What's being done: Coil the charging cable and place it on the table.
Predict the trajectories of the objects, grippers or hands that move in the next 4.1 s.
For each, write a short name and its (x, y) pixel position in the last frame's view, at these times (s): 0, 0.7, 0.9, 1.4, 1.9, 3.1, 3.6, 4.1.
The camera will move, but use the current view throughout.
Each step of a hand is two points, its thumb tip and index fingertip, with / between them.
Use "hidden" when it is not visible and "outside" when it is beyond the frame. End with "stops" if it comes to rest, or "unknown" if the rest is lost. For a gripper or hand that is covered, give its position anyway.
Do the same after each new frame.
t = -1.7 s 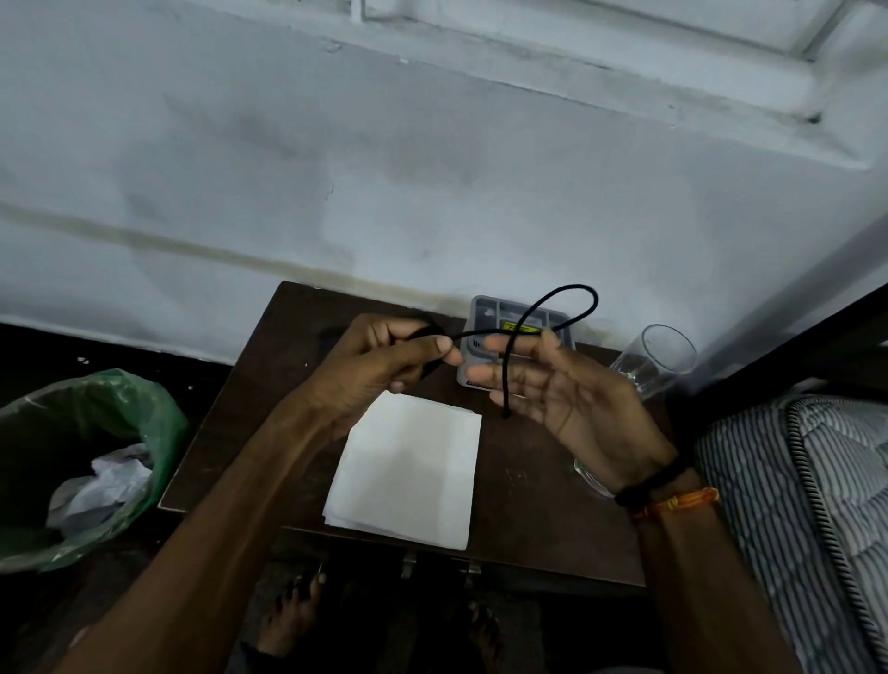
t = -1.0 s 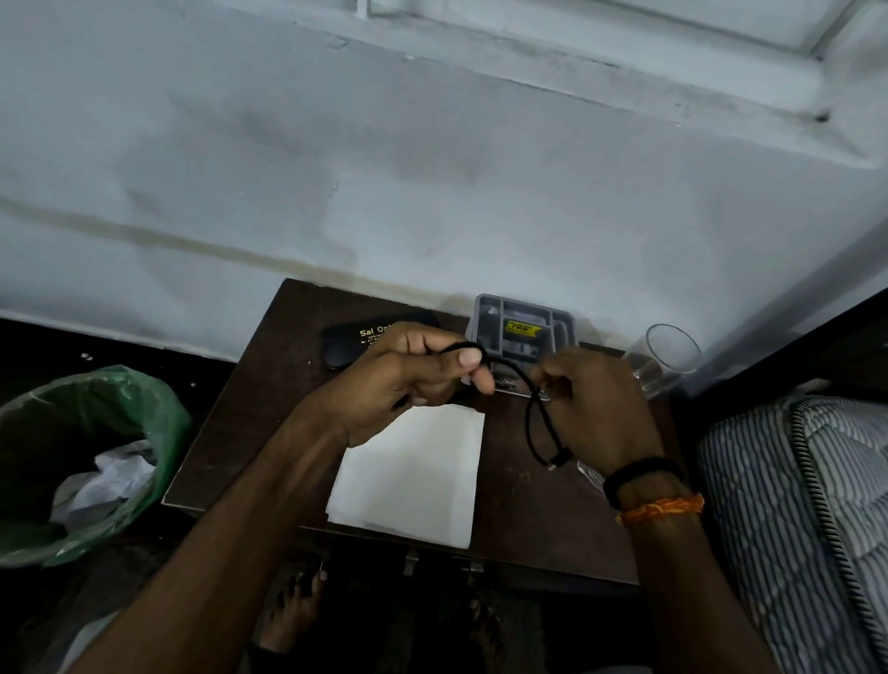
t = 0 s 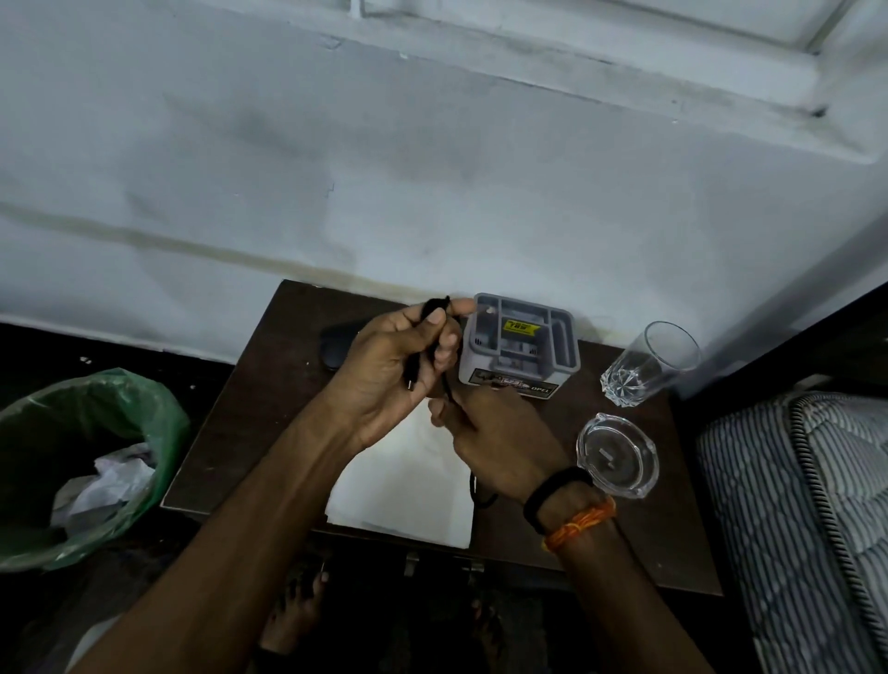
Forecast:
black charging cable: (433, 308) (408, 330) (426, 314) (486, 371) (489, 364) (471, 341) (430, 335) (399, 313)
left hand: (444, 320)/(471, 310) (405, 303)/(426, 294) (438, 323)/(448, 309) (486, 378)/(499, 402) (473, 353)/(477, 395) (449, 318)/(463, 351) (406, 302)/(439, 310) (383, 297)/(415, 295)
right hand: (435, 395)/(439, 411) (455, 385)/(480, 417) (455, 388)/(467, 404) (514, 352)/(516, 358) (526, 345)/(513, 360) (476, 426)/(476, 465) (424, 416)/(412, 389) (484, 377)/(473, 350)

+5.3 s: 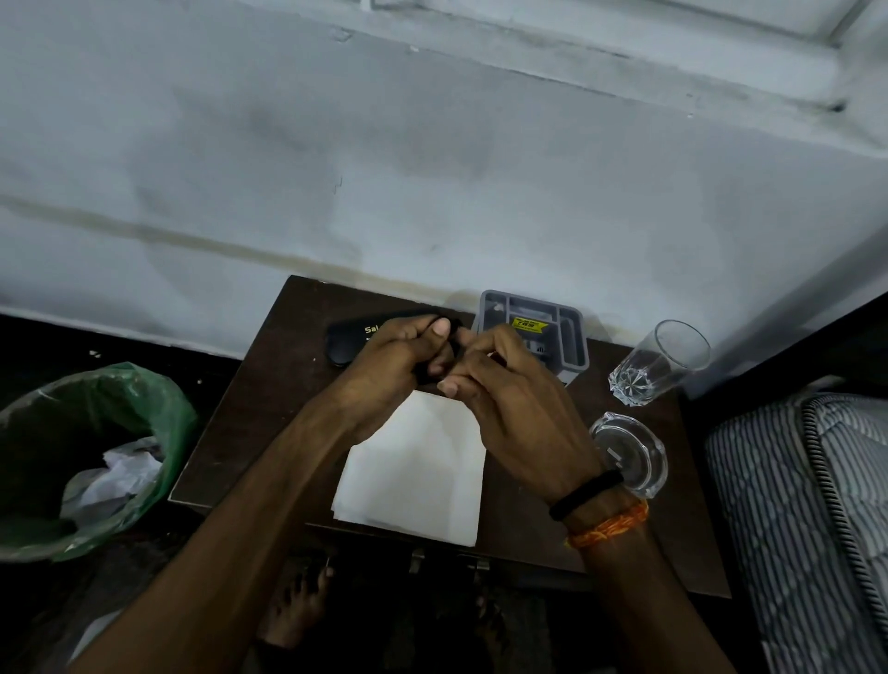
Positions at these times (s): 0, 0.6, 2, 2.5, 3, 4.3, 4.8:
black charging cable: (452, 342) (446, 389) (476, 376) (490, 384) (490, 385) (464, 367) (478, 356)
left hand: (447, 321)/(451, 366) (470, 360)/(470, 395) (455, 360)/(478, 353) (472, 362)/(497, 361) (470, 362)/(495, 343) (454, 342)/(452, 335) (465, 338)/(474, 332)
right hand: (452, 373)/(452, 382) (473, 373)/(466, 387) (516, 359)/(515, 367) (525, 352)/(514, 342) (507, 377)/(496, 365) (466, 358)/(475, 354) (527, 335)/(527, 333)

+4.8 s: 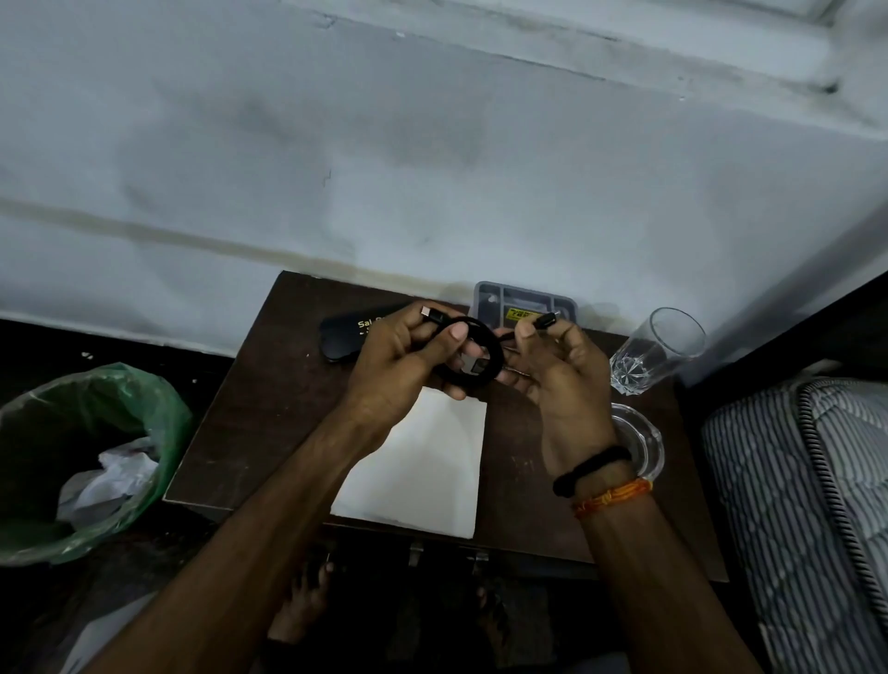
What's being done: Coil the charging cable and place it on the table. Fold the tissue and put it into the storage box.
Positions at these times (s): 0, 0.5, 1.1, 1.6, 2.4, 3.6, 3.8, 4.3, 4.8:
black charging cable: (472, 347) (479, 356) (452, 361) (401, 373) (414, 368) (409, 362) stops
left hand: (458, 329)/(467, 324) (458, 338)/(471, 331) (436, 346)/(448, 343) (382, 362)/(388, 363) (402, 362)/(407, 361) (389, 424)/(362, 386) (390, 456)/(361, 388) (391, 455)/(355, 377) (393, 453)/(354, 382)
right hand: (520, 325)/(520, 323) (522, 331)/(514, 341) (471, 359)/(473, 355) (414, 367)/(424, 360) (424, 368)/(432, 374) (440, 449)/(459, 378) (439, 451)/(460, 384) (442, 440)/(449, 420) (442, 450)/(448, 433)

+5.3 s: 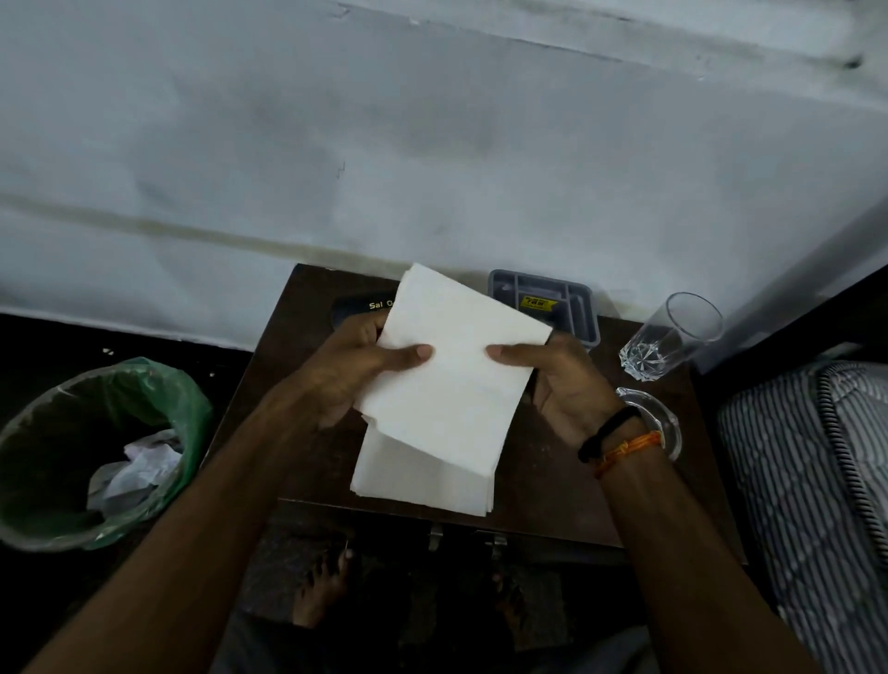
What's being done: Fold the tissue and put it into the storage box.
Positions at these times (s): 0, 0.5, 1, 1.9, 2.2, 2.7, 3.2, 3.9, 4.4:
white tissue: (452, 368) (452, 357) (471, 359) (578, 389) (591, 386) (597, 395) (588, 393) (561, 368) (547, 357)
left hand: (433, 357)/(430, 335) (435, 359)/(444, 333) (447, 369)/(448, 335) (544, 383)/(545, 353) (567, 382)/(554, 341) (565, 396)/(563, 362) (560, 407)/(554, 373) (568, 383)/(564, 357) (581, 361)/(582, 360)
right hand: (488, 357)/(481, 332) (476, 374)/(470, 342) (484, 371)/(487, 332) (579, 403)/(595, 379) (597, 387)/(610, 368) (593, 410)/(611, 398) (566, 415)/(591, 402) (558, 396)/(569, 349) (546, 361)/(543, 357)

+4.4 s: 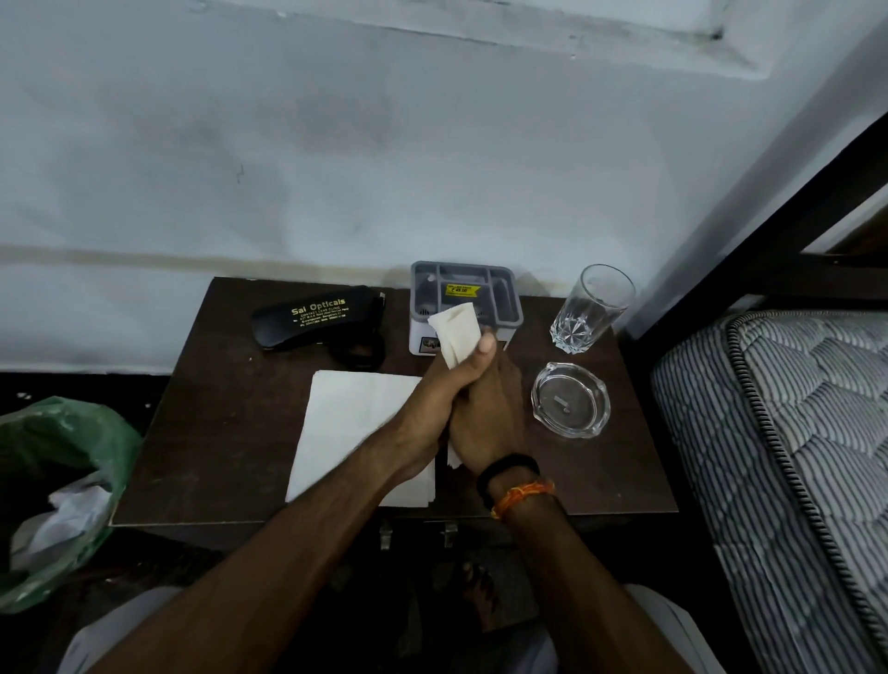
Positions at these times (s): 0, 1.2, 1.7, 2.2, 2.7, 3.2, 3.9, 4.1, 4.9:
white tissue: (457, 341) (406, 342) (406, 338) (400, 340) (422, 323) (494, 287) (529, 267) (523, 265) (468, 253)
grey storage box with yellow label: (465, 299) (465, 299) (465, 299) (465, 299) (465, 299) (465, 299) (453, 325) (449, 333) (447, 344)
left hand: (493, 340)/(500, 340) (445, 354)/(444, 322) (433, 358)/(448, 318) (397, 361)/(427, 313) (413, 340)/(406, 295) (424, 316)/(427, 294) (417, 355)/(428, 325) (413, 357)/(422, 341) (438, 309)/(434, 286)
right hand: (459, 345)/(468, 341) (385, 374)/(429, 317) (392, 377)/(426, 328) (393, 368)/(403, 340) (424, 359)/(425, 329) (482, 322)/(489, 303) (508, 298)/(519, 286) (501, 298)/(513, 286) (459, 296)/(463, 271)

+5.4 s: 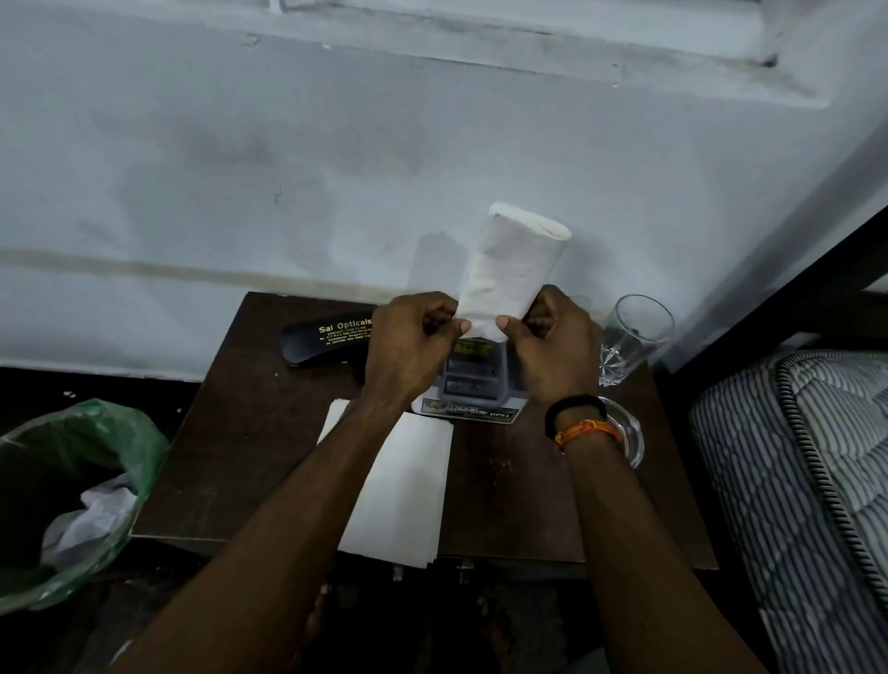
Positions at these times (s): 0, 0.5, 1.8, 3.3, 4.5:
white tissue: (506, 274) (507, 270) (493, 286) (487, 296) (483, 304)
left hand: (468, 320)/(465, 316) (471, 314)/(460, 309) (457, 328)/(453, 324) (470, 319)/(450, 311) (472, 319)/(453, 295)
right hand: (499, 317)/(515, 308) (494, 322)/(508, 308) (500, 336)/(505, 323) (495, 330)/(506, 311) (503, 324)/(513, 285)

